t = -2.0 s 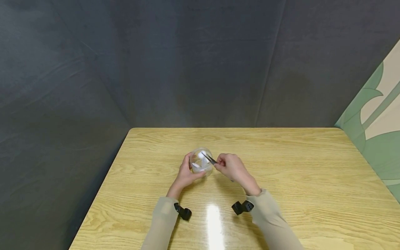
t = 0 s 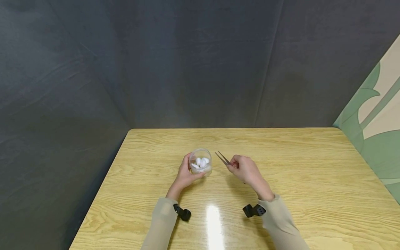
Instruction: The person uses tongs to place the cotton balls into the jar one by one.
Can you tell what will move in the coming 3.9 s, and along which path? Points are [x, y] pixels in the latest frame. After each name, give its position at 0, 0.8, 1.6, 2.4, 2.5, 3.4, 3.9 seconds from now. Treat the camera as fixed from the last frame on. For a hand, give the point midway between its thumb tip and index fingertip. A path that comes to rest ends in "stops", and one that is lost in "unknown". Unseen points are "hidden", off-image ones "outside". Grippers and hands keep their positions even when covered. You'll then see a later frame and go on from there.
metal tweezers: [229, 164] [241, 166] [251, 171] [262, 175] [263, 176] [268, 177] [268, 178]
right hand: [234, 167] [246, 170] [257, 174] [268, 179] [270, 179] [275, 181] [274, 183]

